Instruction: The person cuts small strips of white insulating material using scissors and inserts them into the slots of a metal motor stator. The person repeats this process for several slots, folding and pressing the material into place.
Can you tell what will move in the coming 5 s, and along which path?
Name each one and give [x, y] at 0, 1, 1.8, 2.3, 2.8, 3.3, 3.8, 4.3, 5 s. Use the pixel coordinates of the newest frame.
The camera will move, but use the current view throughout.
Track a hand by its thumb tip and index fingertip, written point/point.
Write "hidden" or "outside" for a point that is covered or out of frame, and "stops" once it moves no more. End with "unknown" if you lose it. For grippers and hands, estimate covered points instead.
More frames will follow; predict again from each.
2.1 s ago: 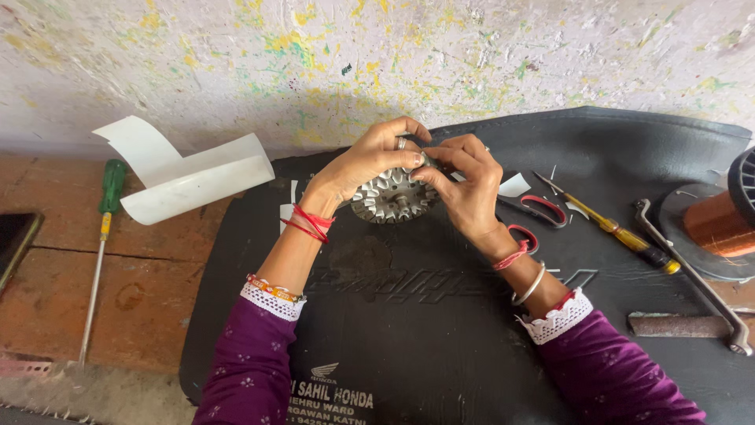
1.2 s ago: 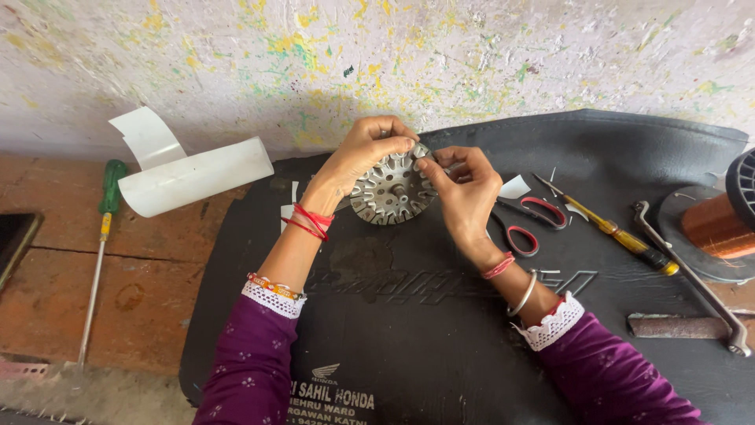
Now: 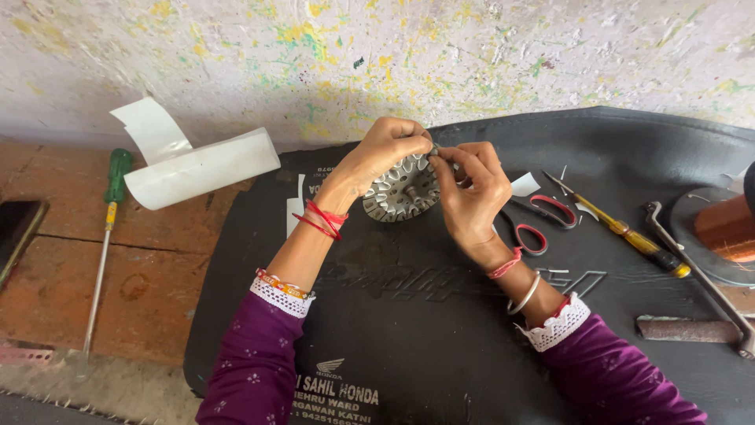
round slotted metal motor stator: [403, 184] [404, 183] [402, 183] [403, 184] [403, 184] [407, 176] [416, 178] stops
left hand: [427, 145]/[429, 155] [426, 142]/[426, 147] [426, 143]/[429, 143] [427, 146]/[432, 144] [426, 144]/[431, 144] [422, 137]/[426, 128] [436, 151]/[436, 139] [436, 152]/[443, 122] [426, 141]/[425, 137]
right hand: [434, 157]/[443, 150] [440, 160]/[443, 155] [438, 160]/[439, 153] [438, 161]/[448, 154] [435, 157]/[442, 152] [454, 165]/[446, 160] [460, 178]/[455, 168] [461, 177]/[453, 170] [452, 177]/[451, 171]

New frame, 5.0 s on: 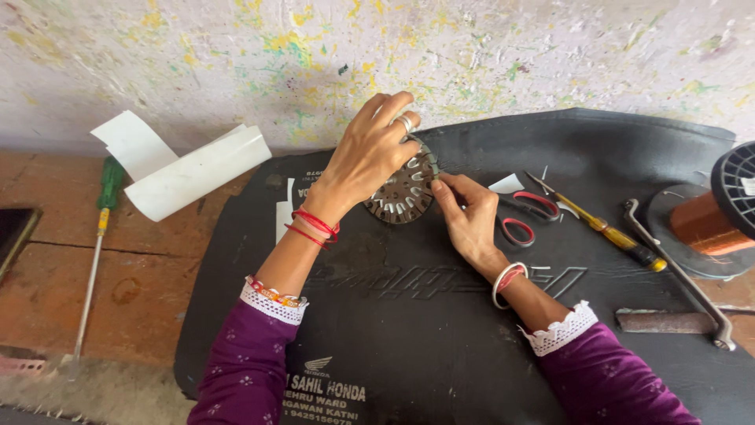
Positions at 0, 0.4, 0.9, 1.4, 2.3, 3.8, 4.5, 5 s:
round slotted metal motor stator: [399, 179] [401, 180] [399, 180] [393, 185] [386, 184] stops
scissors with black and red handles: hidden hidden hidden hidden hidden [488, 213] [514, 208] [508, 173]
small white insulation piece: [506, 184] [506, 184] [506, 184] [506, 184] [506, 184] [506, 184] [505, 151] [475, 128]
left hand: [408, 149]/[408, 146] [411, 152]/[409, 147] [406, 137]/[414, 119] [405, 136]/[405, 134] [382, 124]/[395, 140] [487, 181]/[485, 182] [503, 154]/[504, 145] [475, 136]/[474, 129]
right hand: [436, 183]/[435, 178] [438, 182]/[439, 176] [436, 185]/[437, 178] [441, 181]/[438, 175] [443, 183]/[435, 168] [508, 235]/[515, 220] [524, 242]/[544, 215] [516, 219]/[510, 214]

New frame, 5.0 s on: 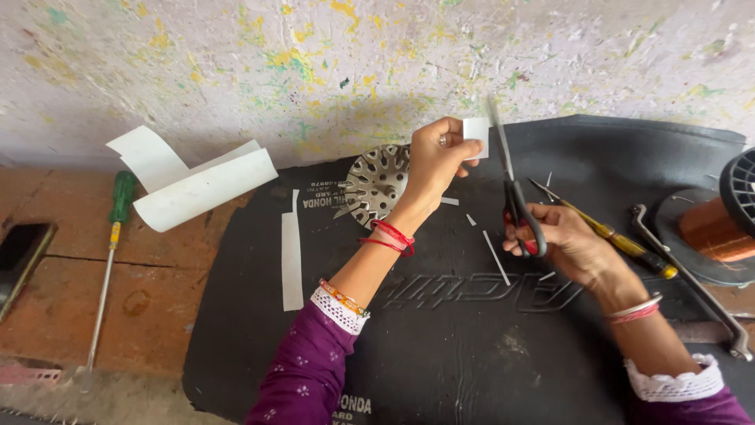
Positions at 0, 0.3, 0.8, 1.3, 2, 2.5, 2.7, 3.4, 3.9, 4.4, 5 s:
scissors with black and red handles: [511, 181] [511, 180] [511, 182] [507, 188] [500, 193] [501, 193] [502, 194] [501, 200] [498, 199] [500, 198] [508, 196]
small white insulation piece: [475, 137] [463, 131] [475, 138] [467, 137] [486, 145] [489, 147] [489, 148] [483, 148] [486, 164] [487, 161] [492, 167]
left hand: [477, 144]/[475, 138] [469, 136]/[467, 132] [471, 144]/[477, 139] [473, 140]/[477, 138] [490, 146]/[491, 152] [492, 148]/[491, 155] [493, 149]/[491, 157] [492, 150]/[488, 158] [488, 166]/[488, 171] [493, 164]/[492, 170] [494, 169]/[493, 173]
right hand: [519, 226]/[514, 222] [507, 221]/[496, 222] [504, 220]/[492, 219] [499, 229]/[488, 225] [502, 241]/[480, 231] [500, 244]/[482, 231] [503, 246]/[485, 236] [491, 249]/[487, 251] [489, 243]/[482, 246] [484, 238]/[485, 246] [484, 234]/[488, 247]

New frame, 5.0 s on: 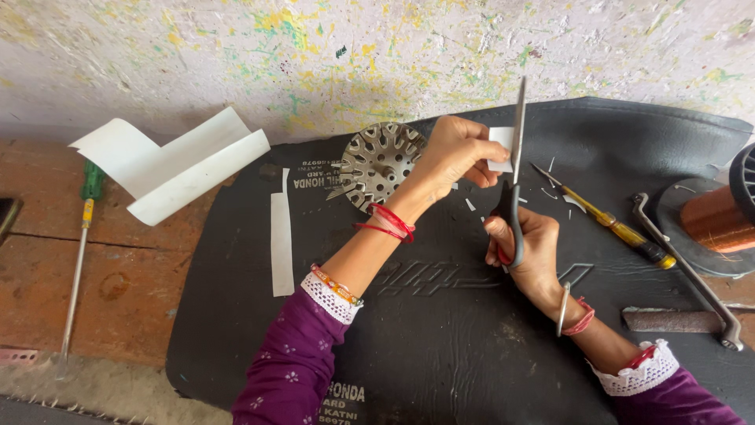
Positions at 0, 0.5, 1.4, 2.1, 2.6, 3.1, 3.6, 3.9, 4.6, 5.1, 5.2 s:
scissors with black and red handles: [514, 179] [544, 165] [521, 176] [522, 176] [522, 177] [521, 177] [543, 163] [539, 163] [540, 160] [530, 166] [529, 165]
small white insulation piece: [501, 148] [500, 131] [507, 132] [506, 132] [507, 130] [504, 130] [499, 132] [501, 128] [495, 121] [493, 131] [496, 130]
left hand: [502, 150]/[500, 155] [496, 136]/[498, 141] [515, 132]/[509, 139] [516, 134]/[510, 141] [515, 132]/[509, 139] [514, 132]/[507, 139] [497, 127]/[508, 120] [491, 125]/[499, 115] [489, 122]/[490, 115] [489, 122]/[485, 115] [488, 123]/[483, 119]
right hand: [488, 220]/[491, 233] [510, 206]/[510, 211] [514, 229]/[491, 218] [518, 230]/[496, 227] [510, 229]/[498, 235] [499, 222]/[497, 236] [509, 197]/[522, 209] [512, 200]/[525, 202] [522, 199]/[536, 196] [512, 205]/[523, 201] [512, 206]/[523, 202]

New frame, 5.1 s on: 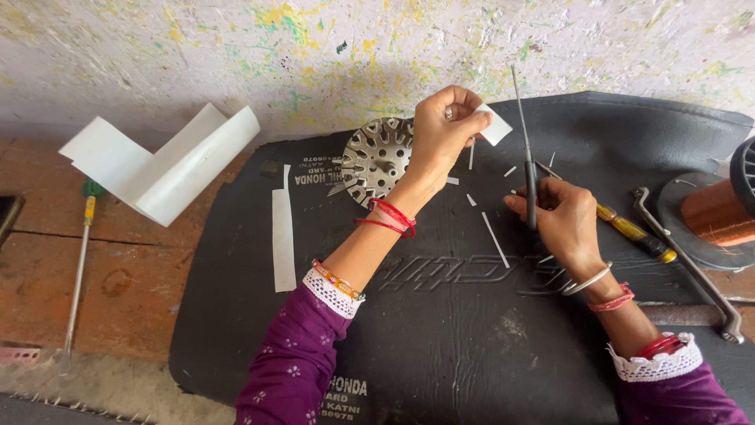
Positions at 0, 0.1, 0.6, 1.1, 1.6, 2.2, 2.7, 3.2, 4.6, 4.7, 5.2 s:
scissors with black and red handles: [528, 159] [528, 159] [517, 165] [512, 169] [512, 171] [511, 173] [512, 172] [515, 169] [503, 180] stops
small white insulation piece: [492, 124] [495, 124] [495, 117] [506, 126] [507, 128] [506, 126] [505, 127] [497, 128] [470, 215] [467, 216] [464, 219]
left hand: [488, 115]/[484, 108] [487, 116]/[482, 112] [487, 112]/[489, 109] [500, 118]/[499, 115] [501, 119]/[500, 118] [499, 118]/[500, 116] [499, 118]/[500, 117] [497, 119]/[498, 117] [462, 207]/[467, 197] [460, 210]/[462, 198] [457, 216]/[455, 207]
right hand: [511, 199]/[522, 195] [511, 200]/[522, 196] [513, 209]/[494, 207] [513, 218]/[489, 213] [511, 222]/[494, 227] [493, 217]/[492, 226] [489, 216]/[491, 226] [490, 209]/[495, 219] [487, 207]/[484, 193] [475, 216]/[473, 196] [469, 220]/[469, 206]

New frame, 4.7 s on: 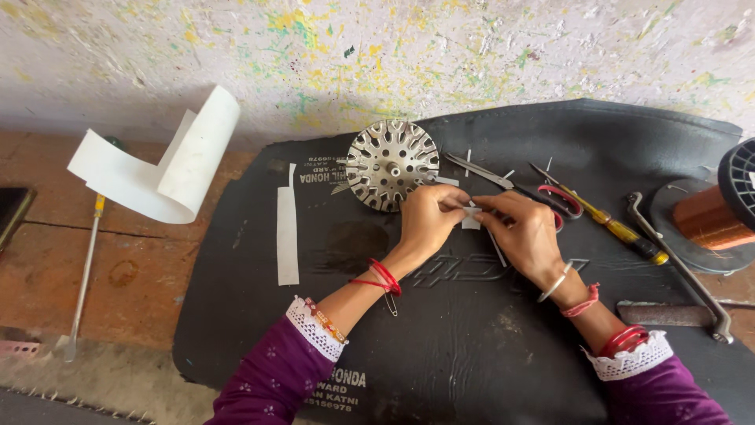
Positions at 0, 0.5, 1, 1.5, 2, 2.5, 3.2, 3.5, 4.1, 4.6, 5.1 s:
left hand: [464, 211]/[466, 200] [462, 217]/[460, 207] [458, 217]/[458, 218] [462, 220]/[462, 219] [459, 229]/[459, 229] [463, 221]/[457, 222] [464, 210]/[457, 206] [467, 214]/[471, 215] [465, 218]/[463, 213] [472, 219]/[469, 201] [471, 215]/[471, 212]
right hand: [479, 216]/[477, 197] [473, 220]/[473, 207] [477, 223]/[472, 208] [487, 225]/[474, 215] [487, 229]/[478, 220] [489, 225]/[475, 216] [476, 214]/[479, 206] [476, 215]/[478, 205] [473, 220]/[467, 220] [483, 212]/[480, 209] [480, 216]/[482, 211]

